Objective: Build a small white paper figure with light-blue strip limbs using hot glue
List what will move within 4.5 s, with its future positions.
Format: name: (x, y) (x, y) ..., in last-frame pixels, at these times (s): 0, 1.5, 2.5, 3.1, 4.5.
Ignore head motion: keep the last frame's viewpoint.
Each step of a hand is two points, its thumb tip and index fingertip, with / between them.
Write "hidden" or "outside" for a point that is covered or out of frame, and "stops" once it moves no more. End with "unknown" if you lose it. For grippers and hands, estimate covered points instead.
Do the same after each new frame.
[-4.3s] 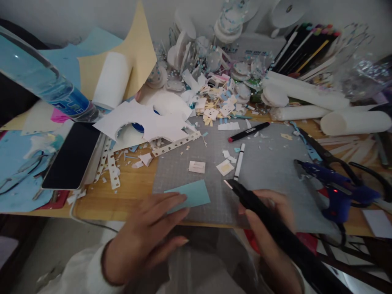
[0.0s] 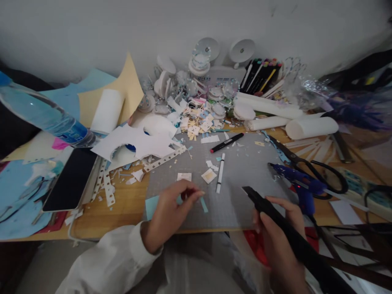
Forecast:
black utility knife: (288, 233) (222, 196) (219, 196) (216, 198) (238, 180)
light-blue paper strip: (203, 203) (191, 192) (194, 193) (192, 194) (182, 176)
left hand: (202, 192)/(199, 196) (183, 191)/(184, 192) (192, 194)/(193, 199) (189, 196)/(193, 200) (180, 176)/(178, 175)
right hand: (262, 210)/(267, 201) (199, 193)/(203, 175) (201, 195)/(202, 176) (198, 196)/(197, 176) unknown

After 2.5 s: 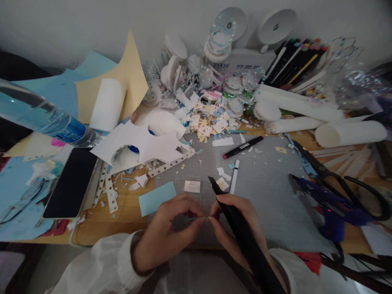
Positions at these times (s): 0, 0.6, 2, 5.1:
black utility knife: (240, 230) (236, 233) (256, 197) (256, 197)
light-blue paper strip: (206, 217) (204, 219) (190, 187) (187, 178)
left hand: (204, 218)/(205, 224) (201, 219)/(205, 225) (188, 187)/(186, 184) (187, 186)/(184, 184)

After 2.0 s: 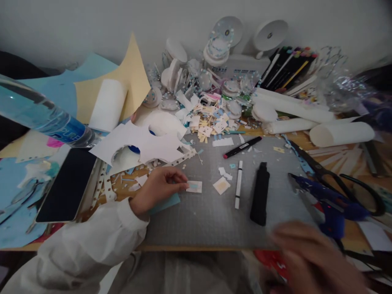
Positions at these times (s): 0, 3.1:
light-blue paper strip: (192, 186) (190, 177)

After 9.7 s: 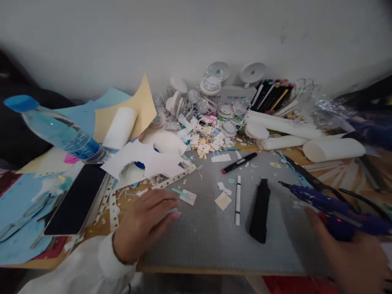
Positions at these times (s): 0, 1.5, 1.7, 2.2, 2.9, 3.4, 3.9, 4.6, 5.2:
light-blue paper rectangle: (168, 212) (168, 212) (168, 212) (168, 212) (168, 212) (168, 212) (168, 212) (168, 212) (181, 226)
blue hot glue gun: (337, 212) (311, 210) stops
white paper sheet with cutouts: (145, 159) (145, 159) (144, 159) (134, 157) stops
left hand: (173, 210)/(181, 207) (168, 222)/(164, 223) (189, 199)/(191, 184) (171, 185)/(174, 180) (142, 240)/(135, 250) (141, 239)/(193, 273) (152, 248)/outside (150, 274)/(201, 266) (178, 261)/(186, 239)
right hand: (308, 210)/(322, 221) (254, 261)/(249, 262) (201, 240)/(194, 224) (204, 239)/(195, 230) (213, 237)/(205, 234) (198, 267)/(192, 256) (207, 277)/(196, 278) (224, 260)/(217, 260) (250, 215)/(265, 206)

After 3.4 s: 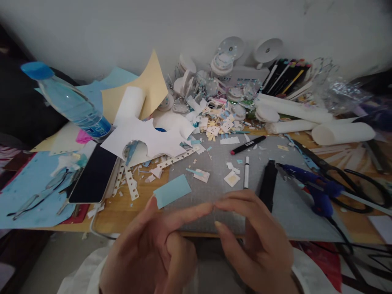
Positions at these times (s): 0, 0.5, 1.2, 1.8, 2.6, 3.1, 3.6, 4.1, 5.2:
black utility knife: (268, 185) (268, 185) (268, 185) (271, 182) (264, 209) (245, 210) (225, 211) (223, 209) (223, 218)
light-blue paper rectangle: (172, 191) (172, 191) (172, 191) (193, 197) (200, 199) (201, 197) (201, 193) (200, 194) (197, 199)
left hand: (164, 198)/(219, 218) (176, 204)/(231, 236) (179, 221)/(223, 216) (192, 225)/(198, 208) (197, 215)/(204, 209) (196, 214)/(205, 206) stops
right hand: (220, 219)/(215, 208) (230, 223)/(222, 221) (243, 213)/(238, 211) (259, 188)/(273, 181) (266, 220)/(250, 209) (245, 225)/(239, 205) (231, 234)/(226, 206) (227, 236)/(224, 208) (233, 251)/(223, 217)

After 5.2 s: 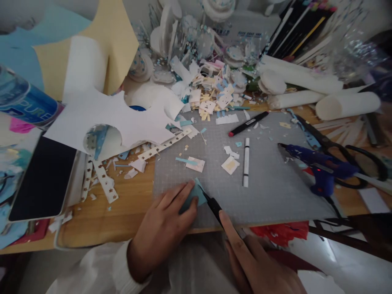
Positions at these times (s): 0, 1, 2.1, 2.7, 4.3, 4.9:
black utility knife: (225, 225) (297, 229) (267, 152) stops
light-blue paper rectangle: (191, 198) (184, 190) (163, 187) stops
blue hot glue gun: (321, 165) (321, 165) (321, 165) (321, 165) (355, 102) (267, 147)
thin light-blue paper strip: (200, 185) (200, 185) (218, 204) (220, 216) (202, 158) (205, 168)
left hand: (188, 210)/(197, 202) (174, 203)/(184, 193) (218, 203)/(222, 204) (211, 211)/(230, 216) (206, 153)/(201, 166) (203, 159)/(201, 169)
right hand: (234, 248)/(223, 216) (302, 245)/(299, 211) unknown

